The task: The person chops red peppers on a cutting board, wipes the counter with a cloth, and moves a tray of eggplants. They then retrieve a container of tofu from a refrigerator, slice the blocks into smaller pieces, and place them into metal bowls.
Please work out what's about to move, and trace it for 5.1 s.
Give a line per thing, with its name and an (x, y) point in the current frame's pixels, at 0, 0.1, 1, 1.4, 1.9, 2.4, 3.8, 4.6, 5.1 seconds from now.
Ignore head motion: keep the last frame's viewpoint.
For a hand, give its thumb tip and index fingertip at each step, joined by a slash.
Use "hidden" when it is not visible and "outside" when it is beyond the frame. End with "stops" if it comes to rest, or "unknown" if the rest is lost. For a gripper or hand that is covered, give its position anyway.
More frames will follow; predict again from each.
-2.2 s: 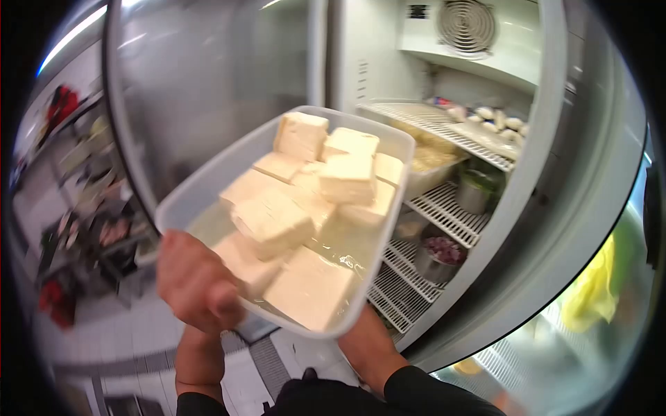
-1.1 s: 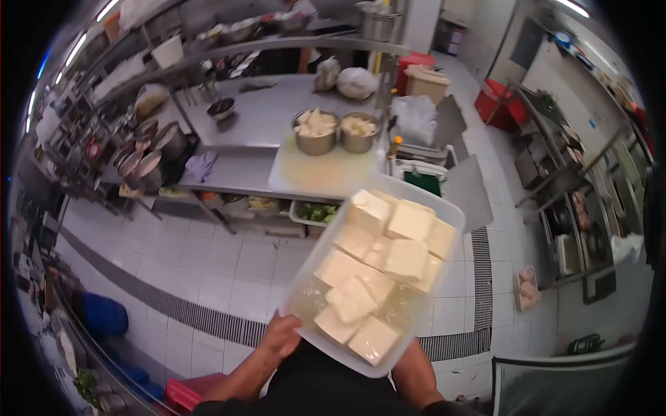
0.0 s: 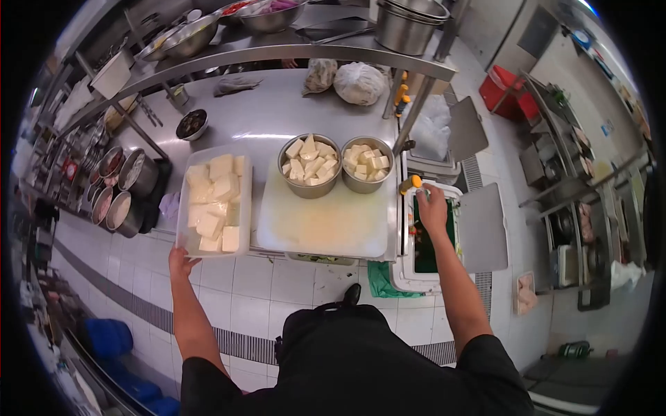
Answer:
clear plastic tofu container: (215, 204) (218, 202) (227, 188) stops
long knife with yellow handle: (408, 185) (408, 184) (415, 230) (399, 233) (393, 227) (402, 236) (385, 221) (350, 215) (297, 232)
white tofu block: (231, 239) (231, 236) (241, 226) (241, 226) (241, 226) (244, 233) (244, 215) (220, 221) (226, 194)
white tofu block: (208, 225) (211, 223) (219, 209) (222, 209) (225, 201) (215, 191) stops
left hand: (185, 251)/(181, 236) (186, 246)/(183, 232) (181, 216)/(179, 212) (214, 205)/(211, 202) (219, 196)/(218, 189) (242, 222)/(251, 217) (242, 226)/(246, 202) (213, 224)/(208, 201) (206, 187)/(223, 178)
right hand: (419, 191)/(425, 184) (414, 183)/(421, 177) (411, 253)/(420, 245) (388, 271)/(400, 263) (380, 266)/(393, 257) (386, 271)/(400, 265) (373, 258)/(386, 248) (338, 252)/(350, 240) (301, 257)/(307, 245)

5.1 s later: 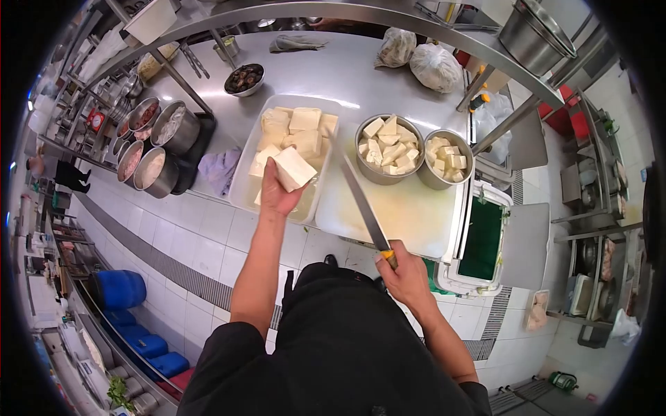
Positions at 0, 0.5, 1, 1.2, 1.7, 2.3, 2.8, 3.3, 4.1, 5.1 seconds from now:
long knife with yellow handle: (374, 227) (386, 238) (396, 240) (398, 241) (399, 246) (448, 277) (435, 275) (435, 270) (434, 287) (415, 274)
white tofu block: (292, 168) (340, 165) (356, 167) (364, 171) (382, 187) (420, 225) stops
left hand: (270, 158)/(290, 149) (310, 148)/(339, 145) (328, 148)/(356, 146) (336, 150)/(365, 148) (357, 166)/(384, 165) (420, 220)/(411, 208) (416, 228)/(419, 213) (416, 228)/(418, 215) (410, 226)/(412, 211) (400, 234)/(435, 214)
right hand: (381, 259)/(389, 246) (398, 271)/(406, 265) (406, 275)/(415, 270) (406, 275)/(415, 271) (407, 274)/(415, 273) (445, 304)/(451, 304) (437, 306)/(443, 306) (435, 302)/(442, 302) (434, 322)/(442, 322) (414, 309)/(422, 308)

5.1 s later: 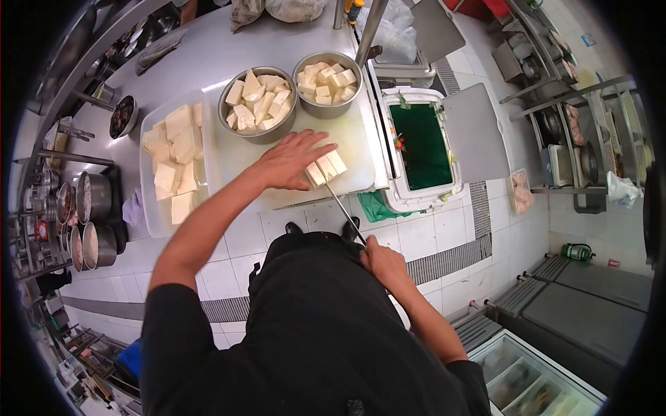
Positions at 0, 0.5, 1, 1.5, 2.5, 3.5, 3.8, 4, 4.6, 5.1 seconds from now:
long knife with yellow handle: (348, 216) (393, 225) (366, 208) (351, 209) (382, 202) (416, 204) (418, 199) (414, 198) (412, 198) (405, 192)
white tofu block: (326, 167) (331, 165) (325, 163) (327, 162) (332, 160) (332, 160) (332, 160) (339, 165) (317, 147) (319, 62)
left hand: (307, 184)/(334, 146) (327, 182)/(336, 152) (323, 183)/(311, 143) (323, 180)/(314, 148) (291, 182)/(313, 184) (332, 72)/(326, 54) (339, 103)/(362, 87) (326, 167)/(352, 168) (327, 155)/(327, 139) (337, 65)/(324, 60)
right hand: (364, 254)/(373, 249) (400, 259)/(409, 257) (378, 245)/(387, 241) (361, 246)/(373, 242) (384, 233)/(392, 231) (412, 235)/(414, 234) (415, 231)/(418, 233) (413, 229)/(415, 229) (411, 227)/(414, 226) (406, 225)/(411, 222)

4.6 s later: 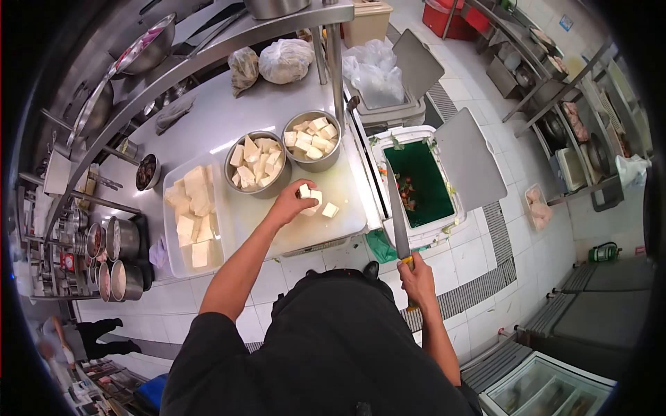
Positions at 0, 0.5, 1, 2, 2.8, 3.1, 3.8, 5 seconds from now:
long knife with yellow handle: (401, 234) (393, 230) (396, 233) (394, 231) (360, 231) (357, 229) (350, 230) (359, 235)
white tofu block: (310, 198) (302, 122) hidden hidden hidden hidden hidden hidden
left hand: (317, 204)/(317, 190) (314, 123)/(306, 119) (315, 115)/(301, 102) (326, 196)/(328, 178) (269, 247)/(268, 241) (195, 242)/(194, 239) (199, 231)/(184, 216) (182, 234)/(176, 228)
right hand: (401, 262)/(406, 260) (397, 261)/(403, 257) (398, 262)/(403, 257) (397, 259)/(403, 255) (374, 260)/(377, 246) (371, 257)/(375, 244) (364, 261)/(367, 250) (374, 265)/(378, 249)

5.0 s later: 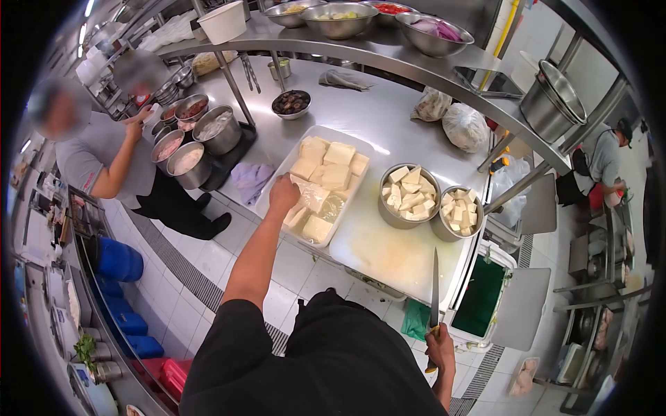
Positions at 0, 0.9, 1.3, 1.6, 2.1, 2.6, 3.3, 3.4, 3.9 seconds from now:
white tofu block: (299, 188) (295, 191) (293, 193) (293, 191) (295, 187) (320, 194) (317, 206) stops
left hand: (293, 184)/(289, 174) (296, 187)/(303, 184) (293, 189)/(299, 186) (291, 189)/(303, 180) (288, 190)/(298, 174) (315, 203)/(314, 180) (315, 203)/(320, 191) (323, 186)/(324, 173) (404, 188)/(397, 180)
right hand: (428, 337)/(436, 327) (417, 339)/(426, 333) (414, 340)/(423, 336) (416, 340)/(425, 333) (417, 342)/(427, 333) (427, 340)/(436, 337) (423, 343)/(430, 339) (422, 345)/(429, 342) (423, 347)/(429, 344)

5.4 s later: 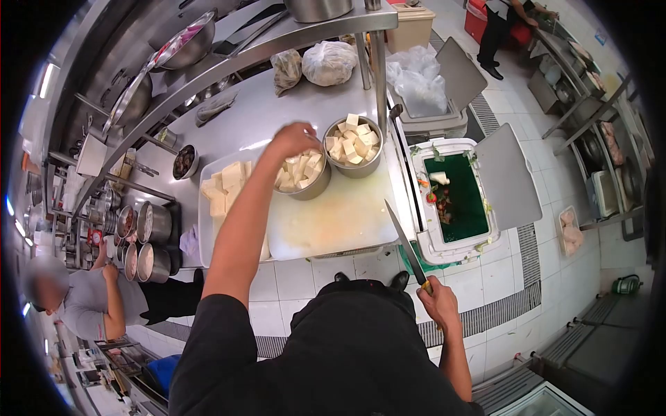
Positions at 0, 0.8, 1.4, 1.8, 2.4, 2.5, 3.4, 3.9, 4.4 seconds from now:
long knife with yellow handle: (413, 259) (407, 262) (399, 259) (385, 256) (345, 250) (329, 250) (314, 249) (315, 246) (319, 246)
white tofu block: (224, 231) (224, 231) (224, 231) (225, 233) (208, 229) (209, 225) (239, 211) (243, 208) (255, 209)
left hand: (321, 148)/(314, 135) (278, 158)/(281, 153) (215, 199)/(212, 204) (239, 231)/(227, 217) (213, 220)/(218, 212) (210, 220)/(223, 207) (232, 201)/(253, 186) (233, 197)/(257, 183) (244, 196)/(269, 182)
right hand: (419, 290)/(427, 284) (415, 290)/(423, 285) (408, 289)/(418, 284) (398, 286)/(408, 280) (363, 283)/(370, 272) (348, 281)/(355, 269) (338, 279)/(346, 270) (339, 276)/(348, 268) (340, 271)/(348, 265)

